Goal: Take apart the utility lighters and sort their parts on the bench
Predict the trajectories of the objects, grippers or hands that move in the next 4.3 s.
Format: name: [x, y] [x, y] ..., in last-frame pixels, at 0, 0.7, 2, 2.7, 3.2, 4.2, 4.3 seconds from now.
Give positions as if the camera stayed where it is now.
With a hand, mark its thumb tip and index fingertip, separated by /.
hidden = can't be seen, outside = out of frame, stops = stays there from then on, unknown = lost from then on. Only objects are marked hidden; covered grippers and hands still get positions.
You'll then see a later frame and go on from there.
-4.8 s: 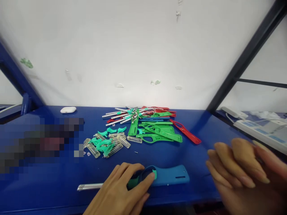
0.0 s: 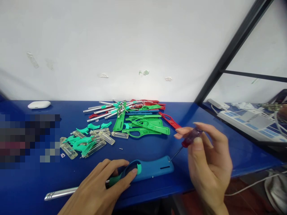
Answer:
small purple-handled screwdriver: [187, 141] [188, 140] [192, 146] [202, 146] [175, 158] hidden hidden
left hand: [108, 180]/[136, 170] [105, 183]/[136, 170] [105, 185]/[137, 172] [104, 184]/[137, 171] [106, 185]/[137, 170] [109, 194]/[138, 173] [110, 194]/[137, 173]
right hand: [195, 140]/[197, 126] [185, 142]/[203, 125] [182, 147]/[200, 140] [187, 147]/[188, 153] [165, 153]/[166, 158] unknown

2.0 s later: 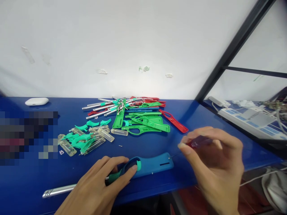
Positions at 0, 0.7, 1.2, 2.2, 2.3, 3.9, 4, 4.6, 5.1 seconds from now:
small purple-handled screwdriver: [194, 143] [204, 143] [175, 156] hidden hidden hidden [182, 191] [179, 190] [177, 190]
blue lighter casing half with slot: [150, 165] [151, 165] [149, 167] [149, 168] [147, 169] [146, 187] [148, 180] [144, 176] [146, 174]
metal lighter nozzle tube with wires: [65, 189] [65, 189] [64, 190] [69, 189] [68, 190] [102, 200] [101, 191] [41, 207] [51, 193]
teal lighter trigger: [139, 165] [139, 165] [138, 167] [139, 167] [139, 168] [140, 182] [143, 174] [136, 173] [135, 172]
left hand: [104, 182]/[137, 169] [103, 181]/[137, 169] [105, 182]/[137, 167] [109, 191]/[137, 170] [109, 190]/[137, 170] [104, 207]/[105, 211] [99, 195]/[108, 189] [107, 192]/[120, 175] [115, 190]/[126, 178]
right hand: [183, 144]/[202, 137] [188, 144]/[189, 150] [165, 150]/[166, 155] unknown

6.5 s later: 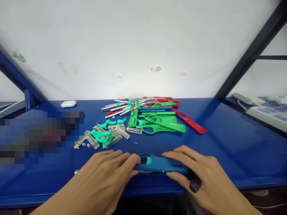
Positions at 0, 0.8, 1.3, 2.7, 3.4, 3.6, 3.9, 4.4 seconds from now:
small purple-handled screwdriver: [195, 185] [188, 179] [190, 176] [186, 165] [175, 160] [175, 159] [164, 161] [158, 155]
blue lighter casing half with slot: [159, 164] [156, 166] [155, 161] [173, 141] stops
blue lighter casing half: [159, 172] [155, 174] [154, 168] [139, 147] [146, 150] [147, 147] [142, 140] [136, 134]
metal lighter nozzle tube with wires: [77, 172] [75, 175] [72, 171] hidden [57, 175] [61, 171] [59, 166] [48, 164]
clear lighter fuel tank: hidden hidden hidden [155, 149] [153, 151] [153, 150] [146, 144] [140, 138]
teal lighter trigger: [148, 160] [145, 161] hidden [128, 152] [132, 157] [133, 154] [126, 146] [111, 151]
left hand: [131, 169]/[137, 172] [126, 166]/[138, 164] [122, 161]/[129, 154] [120, 143]/[119, 151] [121, 149]/[127, 150] [122, 147]/[126, 148] [117, 140]/[120, 141] [109, 136]/[111, 136]
right hand: [169, 170]/[162, 156] [169, 174]/[164, 159] [172, 168]/[168, 160] [162, 155]/[159, 141] [157, 151]/[152, 148] [158, 150]/[154, 146] [148, 145]/[149, 140] [144, 139]/[144, 134]

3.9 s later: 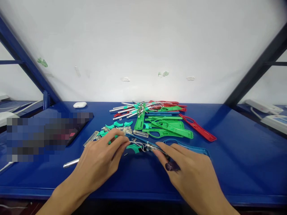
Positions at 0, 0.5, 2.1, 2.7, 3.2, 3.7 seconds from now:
small purple-handled screwdriver: [172, 166] [166, 160] [180, 166] hidden hidden [209, 188]
blue lighter casing half: [150, 144] [144, 137] [150, 141] [150, 162] [156, 164] [172, 146]
metal lighter nozzle tube with wires: [74, 162] [66, 160] [40, 175] [34, 176] [41, 171] [80, 150]
clear lighter fuel tank: [154, 148] [148, 142] hidden hidden hidden hidden
teal lighter trigger: [134, 149] [121, 152] stops
left hand: [126, 142]/[128, 143] [118, 137]/[120, 137] [114, 155]/[123, 154] [110, 155]/[119, 152] [110, 152]/[120, 152] [102, 141]/[108, 145]
right hand: [156, 149]/[156, 144] [152, 142]/[152, 138] [175, 154]/[156, 140] [165, 183]/[138, 160] [173, 185]/[148, 145] [185, 164]/[171, 134]

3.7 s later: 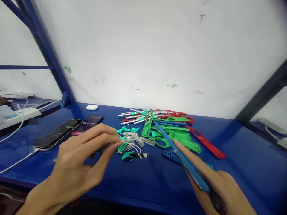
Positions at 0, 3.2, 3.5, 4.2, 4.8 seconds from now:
small purple-handled screwdriver: [217, 203] hidden [182, 175] [198, 165] [189, 158]
blue lighter casing half with slot: [192, 163] [192, 163] [192, 163] [185, 158] [181, 155]
blue lighter casing half: [180, 155] [198, 129] stops
metal lighter nozzle tube with wires: [101, 148] [161, 122] stops
clear lighter fuel tank: hidden hidden [162, 158] [147, 153] [139, 151]
left hand: [117, 143]/[122, 147] [144, 171]/[149, 179] [123, 143]/[125, 146] [139, 156]/[146, 141] [140, 158]/[149, 148]

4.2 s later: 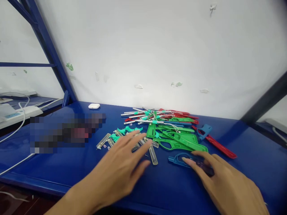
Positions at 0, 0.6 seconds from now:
small purple-handled screwdriver: [206, 169] [197, 162]
clear lighter fuel tank: [153, 155] [144, 152]
left hand: [145, 159]/[151, 143] [145, 160]/[154, 150]
right hand: [188, 161]/[193, 155] [186, 160]/[187, 151]

